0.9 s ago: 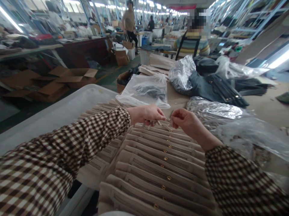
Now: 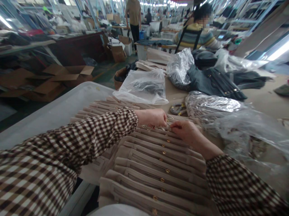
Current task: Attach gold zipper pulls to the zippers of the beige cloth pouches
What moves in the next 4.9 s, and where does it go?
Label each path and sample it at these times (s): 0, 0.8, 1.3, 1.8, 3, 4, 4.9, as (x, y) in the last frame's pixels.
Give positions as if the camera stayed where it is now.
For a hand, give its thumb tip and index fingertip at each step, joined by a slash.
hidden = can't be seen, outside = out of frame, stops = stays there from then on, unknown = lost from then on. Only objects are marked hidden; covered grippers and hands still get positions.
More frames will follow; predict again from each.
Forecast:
gold zipper pull with beige tab: hidden hidden (170, 122) (168, 128) hidden hidden hidden
gold zipper pull with beige tab: hidden hidden hidden hidden (163, 126) (168, 131) (169, 138)
left hand: (166, 127)/(164, 127) (162, 125)/(160, 127) (172, 124)/(166, 125) (163, 130)/(161, 133) (170, 116)/(168, 119) (167, 119)/(166, 121) (166, 139)/(163, 142)
right hand: (174, 128)/(170, 129) (172, 129)/(170, 131) (168, 123)/(171, 125) (171, 134)/(170, 137) (162, 128)/(163, 128) (168, 138)/(170, 135) (173, 141)/(170, 143)

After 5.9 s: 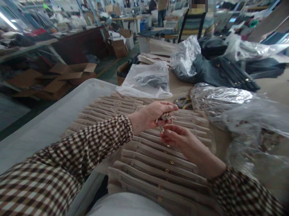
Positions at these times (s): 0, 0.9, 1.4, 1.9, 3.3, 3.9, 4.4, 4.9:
bunch of gold zipper pulls with beige tabs: (164, 118) hidden hidden hidden hidden hidden hidden (155, 140)
gold zipper pull with beige tab: (162, 130) (171, 130) (169, 134) (168, 134) hidden hidden hidden hidden
left hand: (177, 108)/(177, 110) (173, 136)/(168, 140) (164, 134)/(160, 138) (163, 134)/(159, 138) (167, 140)/(160, 144) (163, 141)/(157, 144) (161, 139)/(156, 144) (174, 129)/(174, 136)
right hand: (164, 131)/(162, 132) (170, 133)/(171, 131) (173, 137)/(171, 140) (173, 138)/(172, 143) (172, 141)/(171, 144) (173, 145)/(170, 147) (174, 144)/(172, 144) (167, 134)/(163, 130)

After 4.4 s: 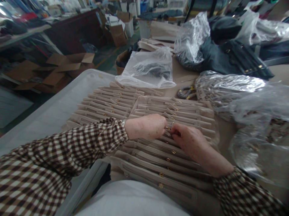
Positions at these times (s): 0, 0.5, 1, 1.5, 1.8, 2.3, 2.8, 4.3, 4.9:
bunch of gold zipper pulls with beige tabs: hidden (157, 129) (164, 137) (161, 140) (159, 142) hidden hidden (164, 137) hidden
gold zipper pull with beige tab: hidden (168, 124) (171, 120) (182, 125) (172, 132) (167, 139) (166, 137) hidden hidden
gold zipper pull with beige tab: hidden hidden hidden hidden hidden hidden hidden (194, 140) (174, 149)
left hand: (163, 129)/(158, 134) (177, 118)/(177, 125) (183, 126)/(180, 111) (179, 133)/(177, 127) (182, 135)/(169, 141) (163, 137)/(158, 142) (159, 137)/(157, 142) (182, 130)/(175, 129) (169, 149)/(167, 154)
right hand: (176, 134)/(174, 135) (170, 124)/(166, 120) (171, 122)/(168, 122) (179, 118)/(176, 125) (175, 134)/(170, 138) (174, 141)/(169, 143) (172, 141)/(173, 147) (193, 133)/(193, 131) (181, 154)/(176, 157)

